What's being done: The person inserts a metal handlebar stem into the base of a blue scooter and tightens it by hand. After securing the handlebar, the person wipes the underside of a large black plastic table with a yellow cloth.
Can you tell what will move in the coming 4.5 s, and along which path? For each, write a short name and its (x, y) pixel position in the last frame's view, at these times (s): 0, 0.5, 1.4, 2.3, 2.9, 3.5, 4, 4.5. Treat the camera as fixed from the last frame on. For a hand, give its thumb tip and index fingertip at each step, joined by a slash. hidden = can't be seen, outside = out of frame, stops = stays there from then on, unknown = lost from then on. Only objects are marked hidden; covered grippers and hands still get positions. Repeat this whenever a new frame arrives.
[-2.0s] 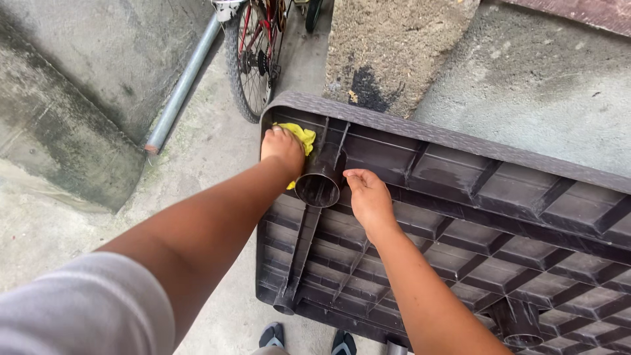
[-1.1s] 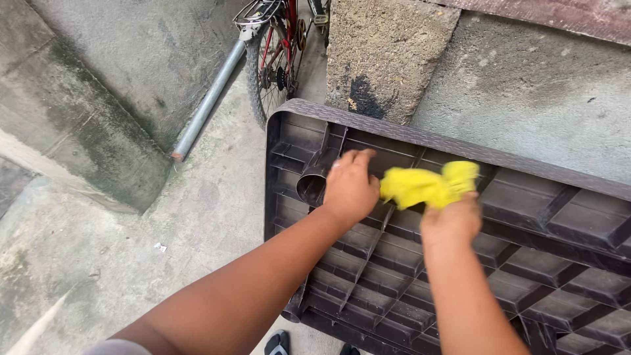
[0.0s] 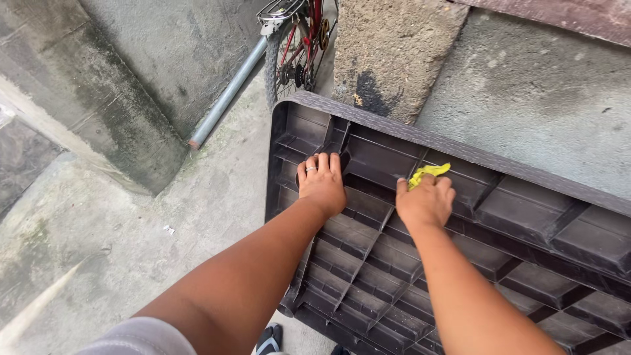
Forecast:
yellow cloth: (427, 175) (556, 209) (491, 209) (479, 211) (442, 195) (436, 190) (394, 192) (381, 187)
left hand: (336, 189)/(331, 153) (385, 218)/(396, 185) (383, 210)/(385, 193) (382, 211)/(389, 179) (354, 218)/(363, 191) (321, 212)/(319, 172) (306, 204)/(317, 165) (312, 203)/(325, 164)
right hand: (414, 184)/(432, 179) (549, 198)/(574, 197) (500, 215)/(505, 205) (497, 212)/(487, 208) (445, 204)/(451, 192) (415, 196)/(431, 204) (367, 207)/(396, 199) (366, 198)/(367, 190)

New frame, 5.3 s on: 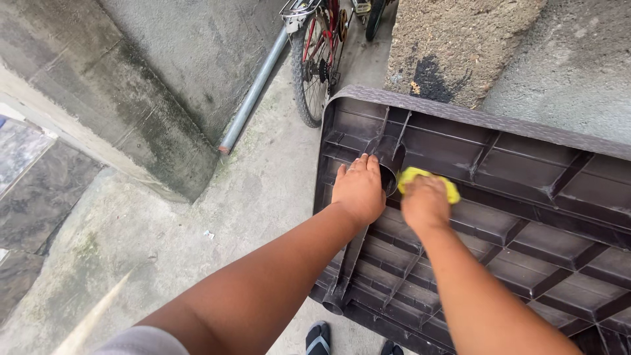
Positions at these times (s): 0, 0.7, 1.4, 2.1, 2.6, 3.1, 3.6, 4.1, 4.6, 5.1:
yellow cloth: (427, 181) (545, 224) (535, 214) (460, 191) (327, 134) (349, 129) (358, 124) (349, 70) (404, 89) (498, 110)
left hand: (378, 191)/(370, 154) (460, 226)/(468, 184) (457, 221)/(458, 178) (446, 222)/(449, 193) (303, 196)/(296, 178) (297, 176)/(297, 158) (310, 132)/(306, 122) (323, 120)/(323, 82) (381, 127)/(383, 85) (444, 143)/(453, 102)
right hand: (412, 185)/(415, 187) (515, 213)/(536, 216) (521, 213)/(525, 211) (463, 195)/(466, 194) (323, 139)/(330, 138) (350, 130)/(350, 124) (366, 123)/(363, 115) (356, 81)/(370, 88) (403, 106)/(414, 112) (498, 125)/(503, 142)

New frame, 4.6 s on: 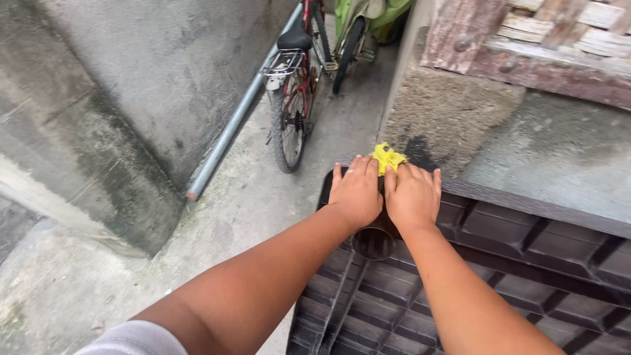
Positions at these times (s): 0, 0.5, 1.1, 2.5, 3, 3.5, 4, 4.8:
yellow cloth: (387, 159) (463, 173) (512, 178) (526, 224) (544, 231) (597, 245) (569, 256) (621, 225)
left hand: (376, 195)/(372, 159) (429, 206)/(431, 171) (431, 199)/(430, 172) (434, 199)/(434, 166) (435, 204)/(439, 169) (547, 248)/(561, 204) (584, 254)/(606, 205) (572, 244)/(588, 201)
right hand: (389, 174)/(397, 177) (466, 186)/(470, 198) (518, 191)/(521, 197) (507, 239)/(518, 231) (582, 230)/(572, 218) outside (581, 250)/(578, 246) outside/(629, 226)

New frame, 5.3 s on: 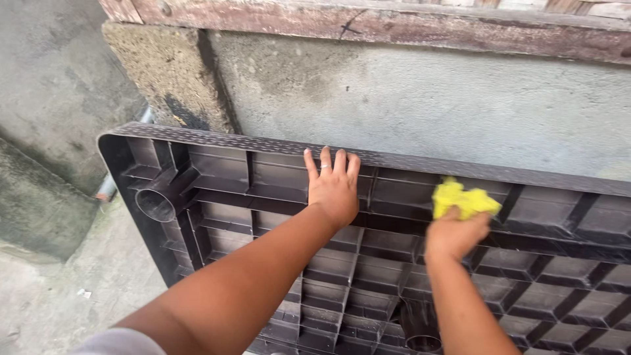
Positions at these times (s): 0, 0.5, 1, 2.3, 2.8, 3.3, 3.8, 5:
yellow cloth: (461, 200) (467, 186) (448, 192) (247, 243) (171, 274) (188, 258) (177, 210) (180, 217)
left hand: (346, 191)/(349, 153) (372, 201)/(379, 156) (373, 199)/(377, 155) (244, 229)/(260, 233) (154, 259)/(169, 254) (128, 256)/(152, 260) (133, 244)/(147, 252) (147, 227)/(156, 238)
right hand: (455, 209)/(474, 201) (467, 189)/(478, 186) (449, 203)/(462, 195) (247, 251)/(252, 233) (190, 254)/(192, 244) (188, 253)/(201, 243) (162, 237)/(175, 209) (173, 209)/(186, 200)

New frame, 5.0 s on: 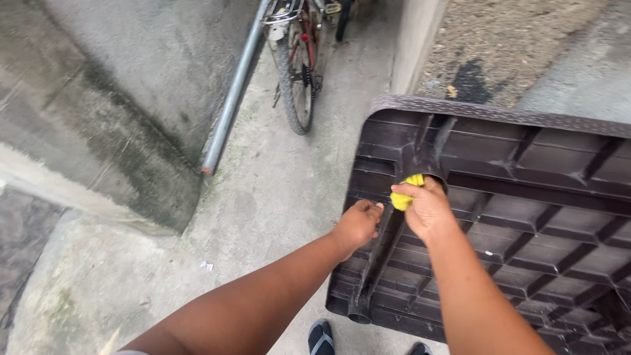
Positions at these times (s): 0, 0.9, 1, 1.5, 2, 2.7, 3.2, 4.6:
yellow cloth: (405, 192) (530, 245) (563, 257) outside outside outside outside outside
left hand: (383, 204)/(381, 215) (504, 208)/(513, 225) (555, 211)/(556, 223) outside outside outside outside outside
right hand: (400, 183)/(407, 173) (575, 239)/(554, 228) (611, 249)/(591, 240) outside outside outside outside outside

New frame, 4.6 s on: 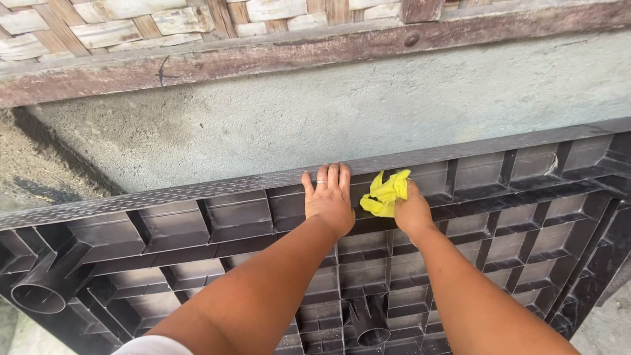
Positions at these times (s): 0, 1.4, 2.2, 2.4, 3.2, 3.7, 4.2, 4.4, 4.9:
yellow cloth: (385, 193) (407, 192) (384, 198) (396, 199) (382, 182) (384, 197) (449, 188) (434, 181) (435, 184)
left hand: (345, 207)/(340, 164) (364, 195)/(366, 164) (358, 196)/(364, 164) (355, 197)/(363, 164) (361, 198)/(363, 160) (365, 199)/(364, 159) (363, 200)/(362, 159) (366, 202)/(364, 161) (377, 189)/(367, 157)
right hand: (400, 198)/(402, 179) (402, 199)/(420, 183) (391, 208)/(401, 197) (410, 205)/(417, 190) (377, 192)/(383, 179) (400, 204)/(397, 189) (458, 191)/(462, 178) (438, 171)/(440, 166) (447, 192)/(439, 173)

